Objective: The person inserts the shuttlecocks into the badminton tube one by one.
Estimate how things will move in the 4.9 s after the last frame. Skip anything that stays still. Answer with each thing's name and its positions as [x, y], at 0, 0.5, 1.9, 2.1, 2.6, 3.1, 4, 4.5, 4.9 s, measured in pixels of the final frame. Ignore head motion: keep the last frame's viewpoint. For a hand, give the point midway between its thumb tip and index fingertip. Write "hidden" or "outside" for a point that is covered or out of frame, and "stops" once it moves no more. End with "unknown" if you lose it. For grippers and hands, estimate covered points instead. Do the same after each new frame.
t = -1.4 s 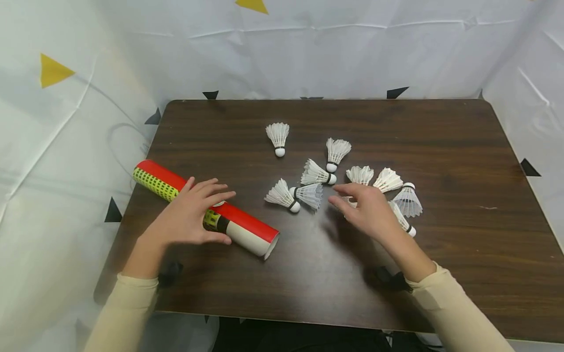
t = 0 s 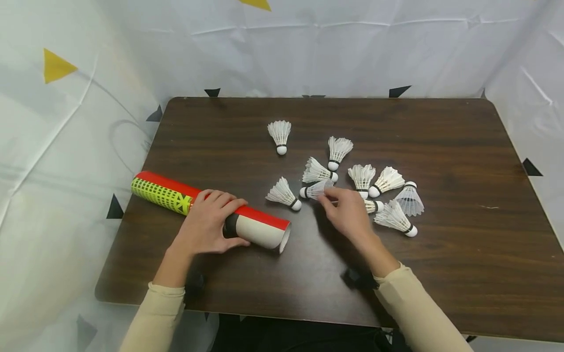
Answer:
red and yellow shuttlecock tube: [211, 212] [212, 217] [217, 221] [216, 221] [219, 222] stops
white plastic shuttlecock: [316, 191] [335, 184] [305, 213] [303, 214] hidden hidden hidden hidden hidden
left hand: [252, 220] [252, 217] [259, 219] [260, 220] [262, 221] stops
right hand: [319, 194] [342, 193] [302, 227] [299, 226] [296, 227] [299, 229] [389, 192] [409, 195] [417, 193]

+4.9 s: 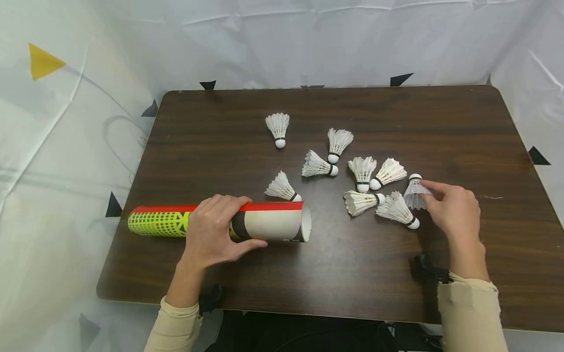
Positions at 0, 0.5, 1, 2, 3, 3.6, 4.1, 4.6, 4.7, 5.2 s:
white plastic shuttlecock: [416, 192] [428, 191] [437, 179] [315, 222] hidden hidden hidden hidden hidden hidden
white feather shuttlecock: [397, 210] [397, 210] [397, 210] [397, 210] [397, 210] [397, 210] [397, 210] [397, 210] [394, 209] [413, 212]
right hand: [419, 186] [436, 181] [445, 173] [321, 208] [292, 206] [297, 208] [356, 199] [394, 206] [394, 206] [411, 205]

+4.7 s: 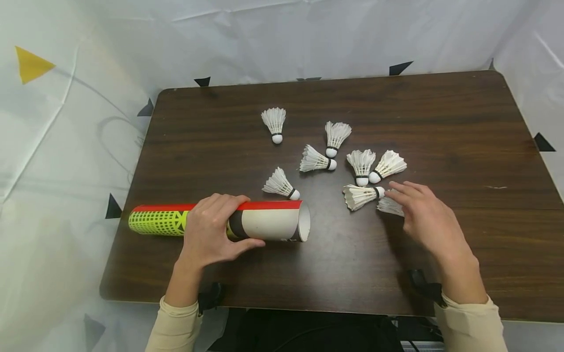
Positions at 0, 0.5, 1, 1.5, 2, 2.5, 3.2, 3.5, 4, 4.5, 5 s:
white feather shuttlecock: [392, 204] [411, 206] [430, 210] [435, 191] [369, 197] [308, 218] [306, 215] hidden hidden hidden hidden
right hand: [394, 200] [411, 199] [431, 202] [450, 196] [388, 204] [319, 229] [301, 229] [300, 231] [300, 232] [294, 225] [294, 228]

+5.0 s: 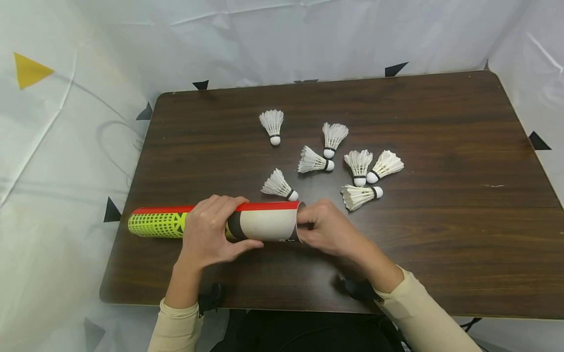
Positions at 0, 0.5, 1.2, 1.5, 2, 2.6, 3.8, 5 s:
white feather shuttlecock: [385, 166] [385, 166] [385, 166] [385, 166] [384, 166] [381, 167] [406, 160] [303, 223]
right hand: [292, 228] [296, 229] [366, 167] [395, 158] [396, 161] [394, 165] [422, 167] [307, 231]

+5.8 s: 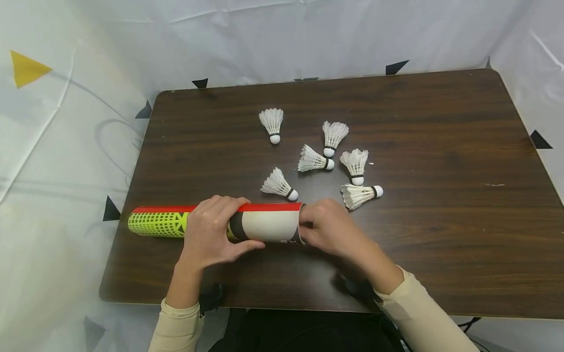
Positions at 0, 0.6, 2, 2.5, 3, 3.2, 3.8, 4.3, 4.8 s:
white feather shuttlecock: [360, 196] [360, 196] [355, 196] [363, 189] [384, 173] [389, 170] [325, 215] [304, 225] hidden
right hand: [299, 227] [299, 225] [351, 201] [360, 194] [382, 185] [384, 184] [337, 221] [307, 236] [300, 238]

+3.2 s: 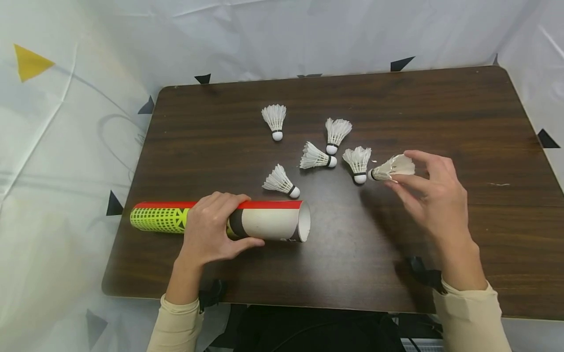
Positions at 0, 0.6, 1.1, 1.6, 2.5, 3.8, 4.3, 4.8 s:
white feather shuttlecock: [392, 168] [326, 213] [306, 223] hidden hidden hidden hidden hidden
white feather shuttlecock: [358, 163] [358, 163] [358, 163] [358, 163] [358, 163] [358, 163] [359, 165] [370, 170]
right hand: [387, 182] [338, 219] [308, 234] [302, 235] [297, 225] [362, 151] [365, 160] [378, 172]

